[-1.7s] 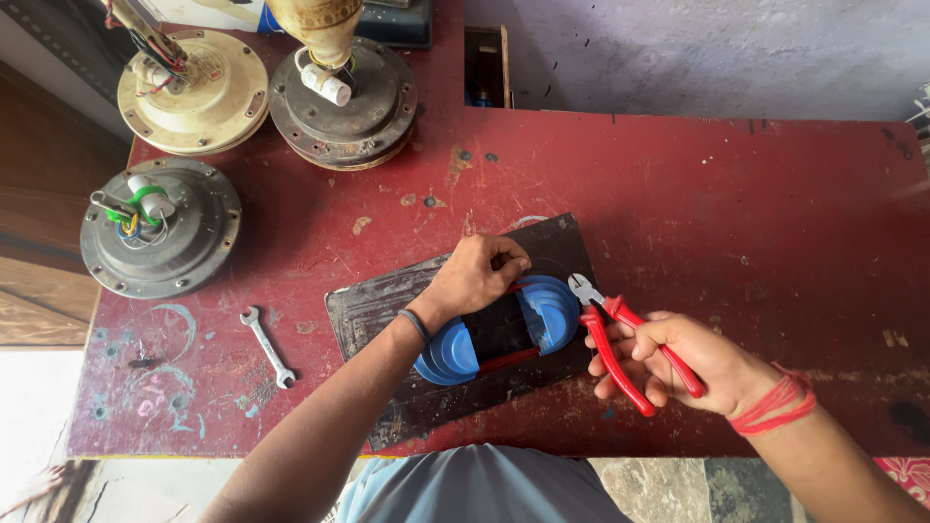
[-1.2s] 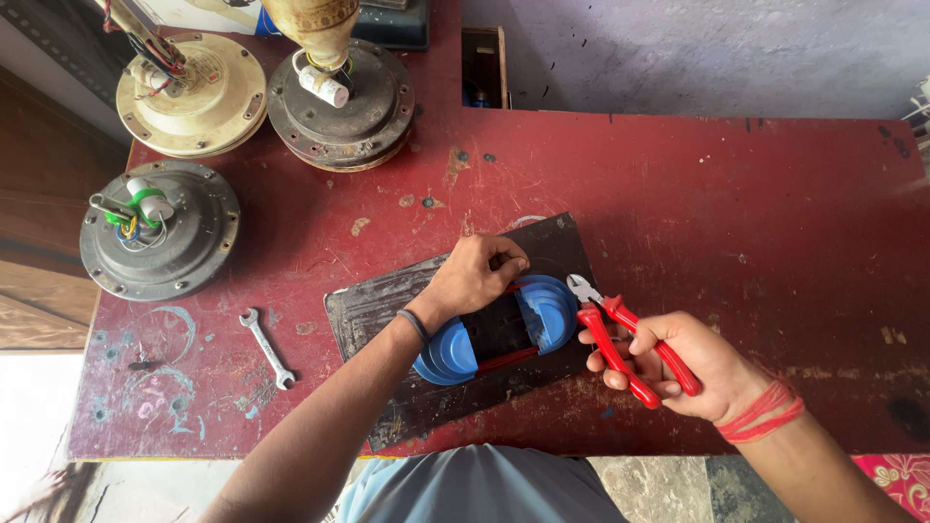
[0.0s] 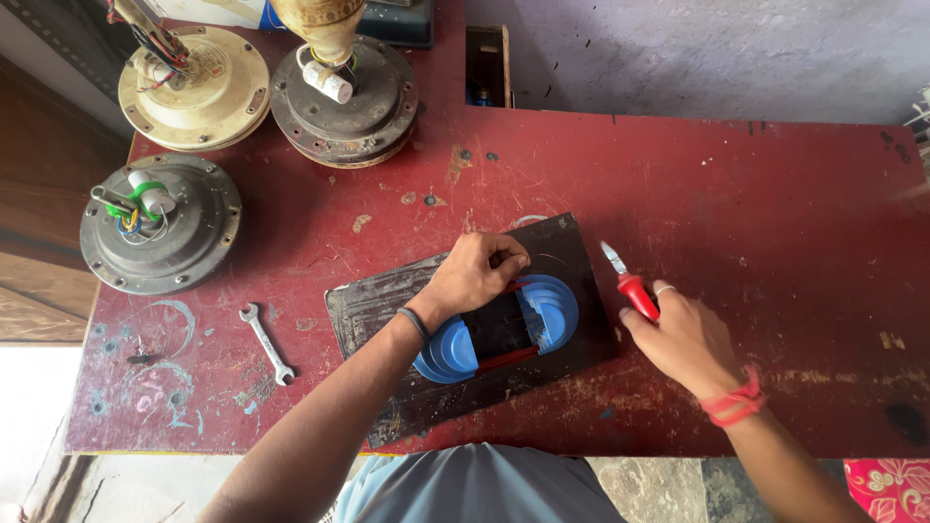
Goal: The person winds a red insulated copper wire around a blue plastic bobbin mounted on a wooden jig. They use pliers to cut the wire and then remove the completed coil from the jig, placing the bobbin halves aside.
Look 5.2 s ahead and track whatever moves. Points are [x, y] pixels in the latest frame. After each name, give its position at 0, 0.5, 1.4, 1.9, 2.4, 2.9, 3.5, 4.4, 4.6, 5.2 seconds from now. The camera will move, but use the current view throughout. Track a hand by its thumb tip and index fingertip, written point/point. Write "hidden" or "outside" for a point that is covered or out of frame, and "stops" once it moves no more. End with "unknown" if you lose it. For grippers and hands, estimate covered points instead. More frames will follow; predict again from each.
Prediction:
left hand: [523, 260]/[523, 264] [521, 260]/[524, 255] [479, 285]/[479, 280] [484, 280]/[485, 280] [484, 280]/[482, 280] [484, 281]/[483, 281] [484, 280]/[483, 280] [488, 285]/[488, 280] [487, 287]/[488, 282] [498, 301]/[497, 293]
right hand: [628, 316]/[653, 317] [530, 263]/[537, 249] [532, 265]/[536, 237] [536, 248]/[530, 247] [530, 241]/[529, 238] [501, 246]/[494, 239] [525, 266]/[518, 245] [514, 280]/[513, 281] [508, 249]/[509, 257] [515, 204]/[511, 211]

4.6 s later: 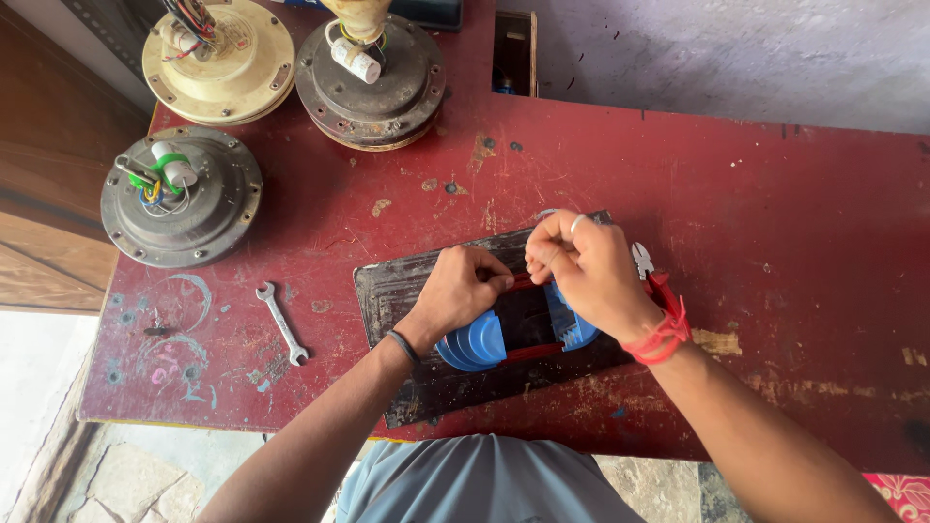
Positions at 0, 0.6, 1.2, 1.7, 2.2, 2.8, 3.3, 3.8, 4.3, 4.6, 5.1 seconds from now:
left hand: [506, 281]/[507, 275] [516, 296]/[515, 287] [518, 282]/[512, 283] [519, 287]/[508, 283] [508, 299]/[502, 276] [504, 292]/[514, 282] [508, 296]/[514, 286] [506, 295]/[512, 289] [506, 300]/[508, 291] [520, 291]/[502, 295] [508, 284]/[502, 278]
right hand: [534, 243]/[534, 252] [539, 198]/[535, 204] [535, 292]/[537, 269] [530, 307]/[523, 274] [532, 295]/[528, 283] [550, 300]/[533, 288] [545, 313]/[542, 294] [530, 330]/[530, 305] [538, 242]/[544, 245] [511, 245]/[524, 218] [532, 314]/[526, 288]

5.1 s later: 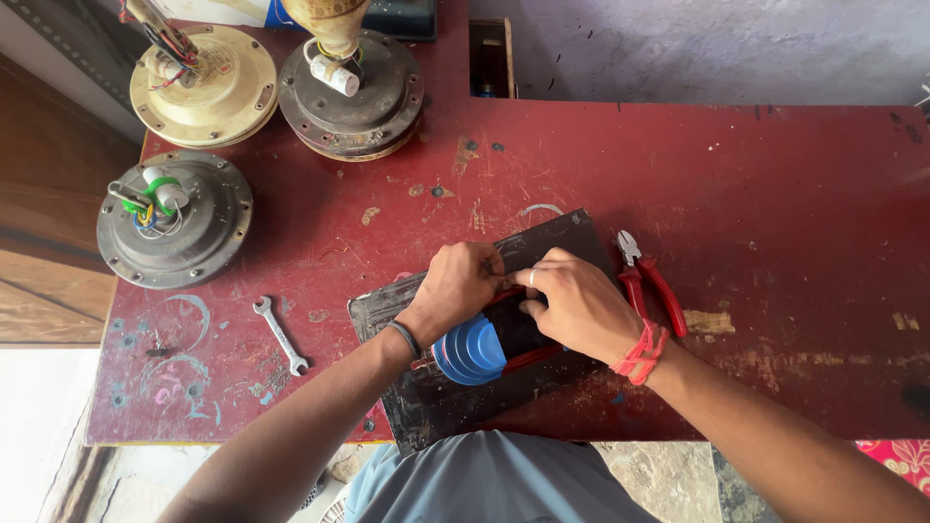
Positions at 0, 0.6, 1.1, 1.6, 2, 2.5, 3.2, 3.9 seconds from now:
left hand: [502, 279]/[496, 274] [506, 278]/[496, 252] [499, 289]/[508, 284] [508, 303]/[508, 294] [498, 289]/[499, 303] [504, 298]/[511, 295] [512, 306]/[515, 302] [508, 306]/[515, 302]
right hand: [526, 306]/[518, 281] [526, 301]/[531, 292] [537, 300]/[540, 296] [546, 306]/[530, 291] [541, 307]/[532, 291] [505, 359]/[507, 327] [525, 312]/[534, 333] [532, 314]/[531, 324]

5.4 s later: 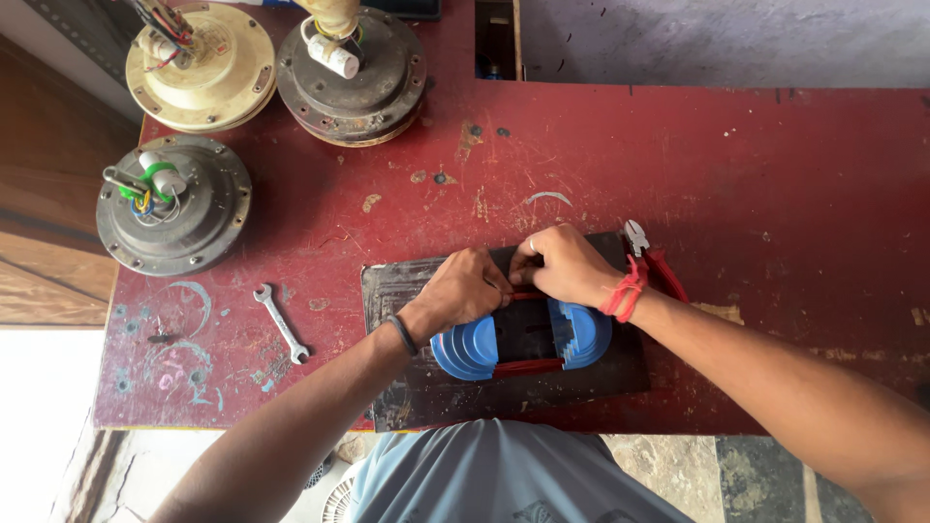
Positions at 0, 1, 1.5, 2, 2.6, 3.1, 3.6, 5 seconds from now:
left hand: [504, 300]/[504, 291] [500, 294]/[514, 288] [496, 317]/[506, 310] [506, 305]/[510, 283] [493, 299]/[510, 280] [495, 312]/[520, 298] [531, 325]/[519, 299] [334, 260]/[326, 262]
right hand: [524, 274]/[515, 270] [545, 317]/[549, 308] [548, 310]/[549, 306] [549, 311]/[549, 307] [520, 302]/[529, 307] [521, 270]/[523, 273] [644, 258]/[681, 252] [743, 399]/[747, 397]

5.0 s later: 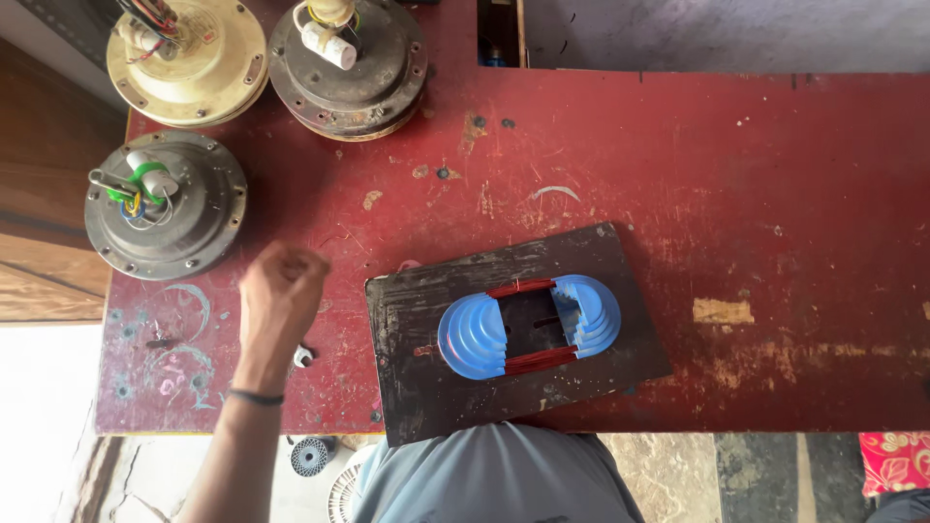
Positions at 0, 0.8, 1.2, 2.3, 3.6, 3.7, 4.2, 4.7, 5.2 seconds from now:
dark wooden jig board with blue bobbin and red wire coil: [513, 333] [489, 250] [486, 235] [499, 235] [475, 206] [473, 212] [443, 271] [454, 269] [455, 265]
left hand: [322, 260]/[313, 263] [367, 237]/[351, 222] [373, 241]/[365, 218] [350, 227]/[335, 234] [290, 254]/[271, 244] [288, 245]/[290, 236] [400, 214]/[389, 227] [296, 260]/[264, 251] [368, 214]/[352, 191]
right hand: [740, 392]/[743, 389] [596, 217]/[600, 212] [593, 196]/[598, 213] [651, 238]/[676, 241] [602, 246]/[603, 237] [605, 247]/[600, 240] [445, 439]/[454, 383] [493, 329]/[494, 320] [474, 223]/[473, 192]

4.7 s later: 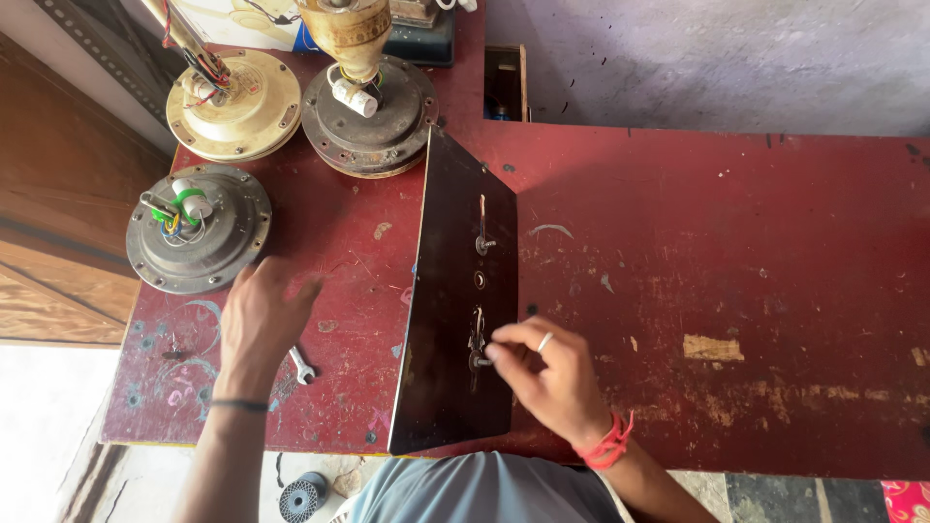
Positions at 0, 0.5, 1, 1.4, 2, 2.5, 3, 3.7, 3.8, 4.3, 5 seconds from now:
dark wooden jig board with blue bobbin and red wire coil: [462, 291] [464, 289] [465, 292] [467, 285] [533, 298] [549, 302] [565, 199] [534, 187] [533, 190] [544, 192] [553, 192]
left hand: [320, 277]/[293, 268] [388, 240]/[375, 219] [418, 225]/[426, 214] [450, 214]/[455, 197] [468, 210]/[483, 203] [480, 256]/[486, 229] [498, 181]/[471, 126] [524, 208]/[515, 154] [522, 208]/[512, 156] [532, 209]/[531, 173] [536, 206]/[541, 161]
right hand: [495, 348]/[497, 339] [483, 250]/[483, 223] [485, 286]/[496, 265] [418, 283]/[457, 270] [624, 323]/[603, 293] [620, 335]/[615, 312] [579, 268]/[578, 270] [542, 312]/[555, 241] [567, 300]/[561, 243] [552, 205]/[561, 181] [559, 240]/[565, 214]

